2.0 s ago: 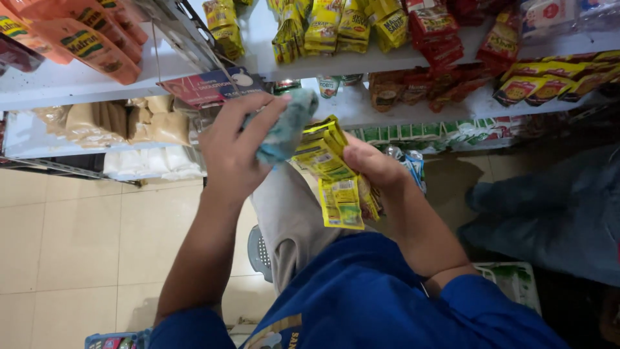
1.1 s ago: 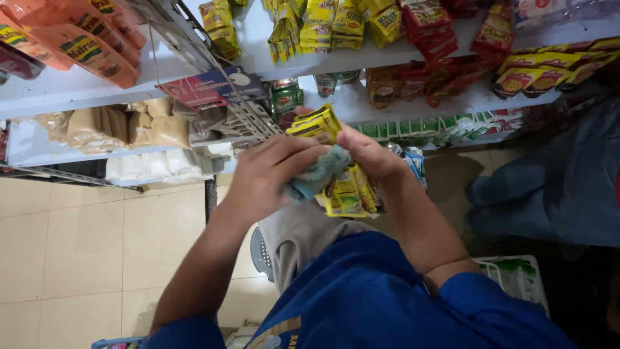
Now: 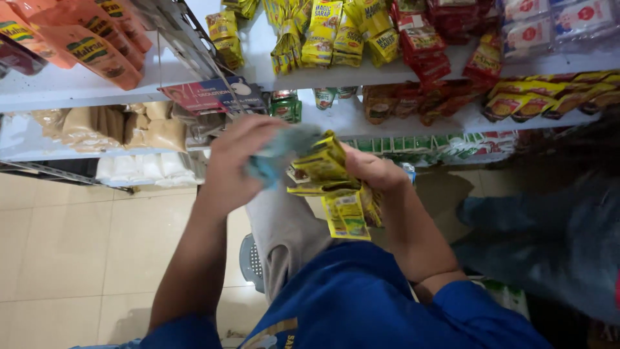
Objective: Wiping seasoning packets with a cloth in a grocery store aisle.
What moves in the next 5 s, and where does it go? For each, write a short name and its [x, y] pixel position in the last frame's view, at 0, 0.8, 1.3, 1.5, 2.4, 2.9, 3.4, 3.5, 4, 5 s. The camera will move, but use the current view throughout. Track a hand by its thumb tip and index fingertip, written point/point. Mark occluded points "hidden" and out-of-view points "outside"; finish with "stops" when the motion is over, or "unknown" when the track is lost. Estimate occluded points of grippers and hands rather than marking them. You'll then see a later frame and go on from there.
blue-green cloth: [281, 151] [306, 186] [312, 185] [313, 180] [304, 161] [310, 166] [303, 161] [308, 167] [300, 167] [309, 178]
bundle of yellow seasoning packets: [337, 182] [345, 172] [344, 189] [344, 181] [351, 181] [341, 177] [347, 176] [349, 176] [350, 180] [345, 196]
left hand: [292, 163]/[294, 141] [297, 189]/[313, 168] [313, 181]/[323, 168] [313, 179]/[321, 167] [309, 159]/[308, 147] [304, 158]/[308, 148] [294, 161]/[309, 145] [296, 167]/[317, 152] [294, 158]/[312, 148] [306, 182]/[319, 164]
right hand: [348, 161]/[308, 144] [358, 143]/[313, 122] [342, 156]/[299, 137] [349, 143]/[309, 123] [345, 129]/[305, 131] [338, 131]/[292, 132] [348, 137]/[297, 129] [357, 129]/[305, 118] [354, 136]/[300, 127] [339, 210]/[297, 138]

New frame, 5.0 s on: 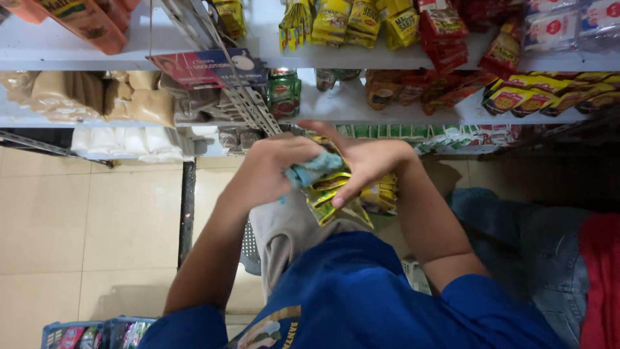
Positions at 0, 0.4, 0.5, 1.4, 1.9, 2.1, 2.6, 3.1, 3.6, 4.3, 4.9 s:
blue-green cloth: [312, 170] [318, 179] [312, 176] [309, 188] [303, 150] [316, 166] [267, 185] [281, 161] [283, 158] [321, 155] [290, 123]
bundle of yellow seasoning packets: [347, 190] [347, 192] [345, 188] [344, 195] [336, 186] [332, 181] [346, 135] [317, 160] [333, 166] [328, 174] [321, 166]
left hand: [307, 173]/[324, 155] [318, 176]/[333, 165] [304, 174]/[325, 160] [311, 194]/[321, 173] [301, 151]/[308, 130] [304, 184]/[321, 147] [268, 168]/[262, 152] [299, 160]/[289, 138] [280, 149]/[279, 141] [299, 145]/[332, 127] [270, 124]/[297, 100]
right hand: [340, 205]/[300, 124] [341, 207]/[303, 124] [345, 203]/[306, 121] [342, 204]/[297, 140] [333, 212]/[340, 196] [337, 197]/[309, 164] [340, 155]/[326, 84] [337, 144]/[329, 108] [346, 152]/[339, 148] [320, 178]/[324, 150] [316, 182]/[325, 129]

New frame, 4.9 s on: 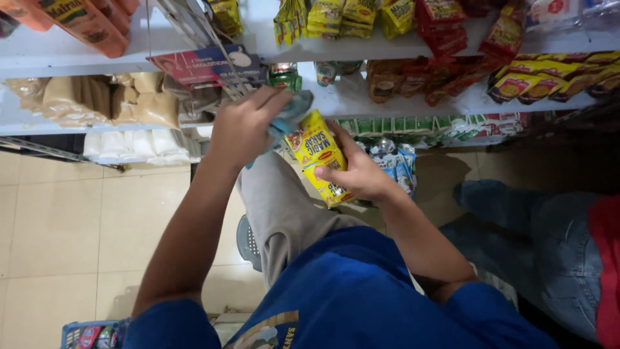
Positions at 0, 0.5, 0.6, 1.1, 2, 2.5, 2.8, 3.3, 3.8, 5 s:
blue-green cloth: [287, 116] [288, 172] [289, 168] [302, 187] [289, 170] [285, 172] [285, 171] [307, 187] [316, 189] [301, 143]
bundle of yellow seasoning packets: [320, 159] [334, 121] [333, 122] [331, 120] [323, 118] [323, 124] [331, 126] [342, 123] [342, 127] [362, 107]
left hand: [267, 118]/[293, 92] [299, 162]/[285, 154] [301, 161]/[287, 150] [305, 149]/[298, 141] [308, 152]/[290, 153] [307, 158]/[289, 157] [306, 158]/[287, 159] [319, 162]/[309, 155] [321, 158]/[314, 146] [308, 161]/[302, 127]
right hand: [315, 174]/[323, 122] [340, 117]/[335, 109] [340, 118]/[334, 111] [314, 125]/[338, 106] [318, 137]/[329, 144] [316, 142]/[327, 166] [315, 154]/[318, 143] [352, 145]/[318, 101] [342, 135]/[320, 115] [368, 108]/[344, 85]

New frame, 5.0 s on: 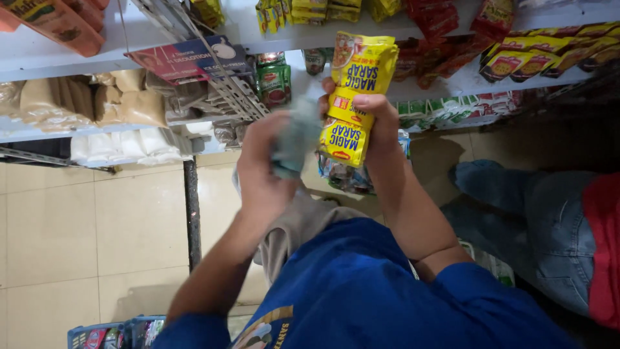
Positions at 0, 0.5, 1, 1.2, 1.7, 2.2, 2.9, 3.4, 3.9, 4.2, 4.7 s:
blue-green cloth: [295, 139] [336, 159] [338, 162] [336, 182] [321, 164] [328, 152] [316, 147] [317, 155] [304, 136] [306, 146] [317, 156]
bundle of yellow seasoning packets: [355, 99] [348, 96] [348, 97] [361, 95] [351, 97] [341, 103] [343, 103] [343, 105] [342, 110] [345, 103] [348, 103]
left hand: [304, 156]/[295, 122] [329, 169]/[353, 150] [322, 191]/[352, 146] [311, 219]/[347, 169] [316, 188]/[334, 144] [309, 158]/[337, 133] [296, 184]/[324, 135] [309, 184]/[329, 130] [309, 146]/[314, 111] [305, 149]/[317, 124] [298, 163]/[327, 131]
right hand: [361, 99]/[335, 76] [352, 107]/[324, 90] [353, 104]/[327, 85] [366, 88]/[347, 72] [354, 88]/[333, 84] [343, 98]/[325, 98] [349, 86]/[324, 94] [349, 87]/[330, 91] [337, 102]/[323, 101] [357, 86]/[335, 92] [359, 89]/[341, 91]

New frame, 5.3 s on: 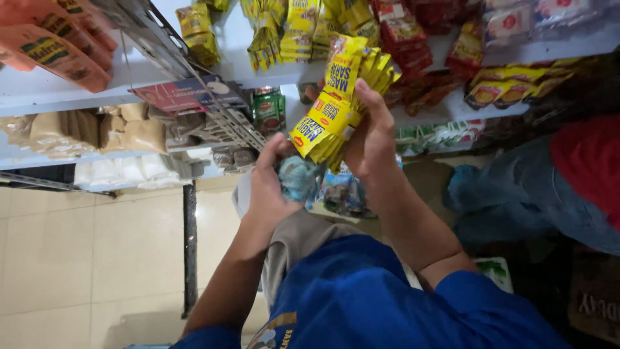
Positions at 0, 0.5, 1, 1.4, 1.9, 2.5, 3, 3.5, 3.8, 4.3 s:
blue-green cloth: [298, 178] [310, 165] [320, 179] [309, 176] [302, 179] [316, 196] [321, 190] [299, 171] [305, 168] [303, 164]
bundle of yellow seasoning packets: [341, 103] [354, 85] [339, 93] [335, 92] [334, 97] [352, 103] [346, 92] [347, 73] [330, 90] [321, 92]
left hand: [317, 182]/[283, 137] [275, 127]/[292, 125] [300, 144]/[306, 127] [303, 141]/[296, 118] [296, 154]/[288, 113] [298, 156]/[315, 132] [302, 147]/[309, 129] [280, 141]/[272, 124] [311, 168]/[312, 142] [295, 165]/[310, 139]
right hand: [361, 82]/[340, 75] [337, 86]/[344, 57] [295, 124]/[301, 90] [312, 102]/[321, 63] [294, 157]/[288, 85] [339, 177]/[315, 63] [326, 153]/[295, 93] [349, 57]/[340, 50] [339, 69]/[308, 77] [330, 73]/[304, 84]

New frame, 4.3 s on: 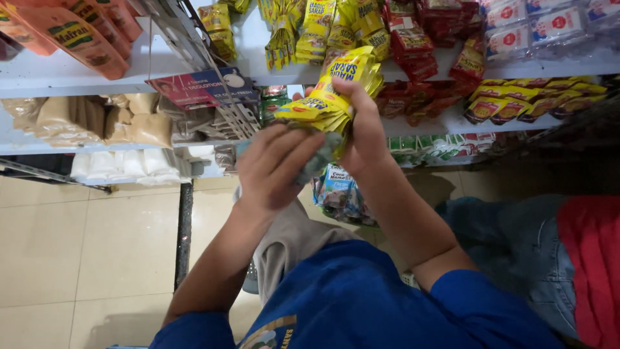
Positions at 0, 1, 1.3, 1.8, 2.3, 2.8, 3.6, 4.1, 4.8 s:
blue-green cloth: [315, 160] [325, 151] [311, 178] [314, 161] [296, 150] [318, 152] [289, 136] [307, 158] [261, 144]
bundle of yellow seasoning packets: [333, 95] [333, 101] [329, 103] [327, 108] [328, 110] [323, 109] [329, 113] [332, 105] [340, 97]
left hand: [308, 160]/[323, 138] [303, 159]/[320, 142] [300, 180]/[310, 155] [299, 197]/[316, 152] [292, 162]/[301, 142] [301, 168]/[314, 140] [286, 153]/[292, 129] [289, 201]/[311, 151] [256, 139]/[246, 123]
right hand: [344, 78]/[318, 87] [342, 87]/[325, 92] [344, 88]/[330, 89] [340, 90]/[323, 96] [339, 90]/[326, 92] [339, 94]/[312, 96] [341, 91]/[322, 91] [359, 87]/[331, 86] [349, 72]/[337, 76]

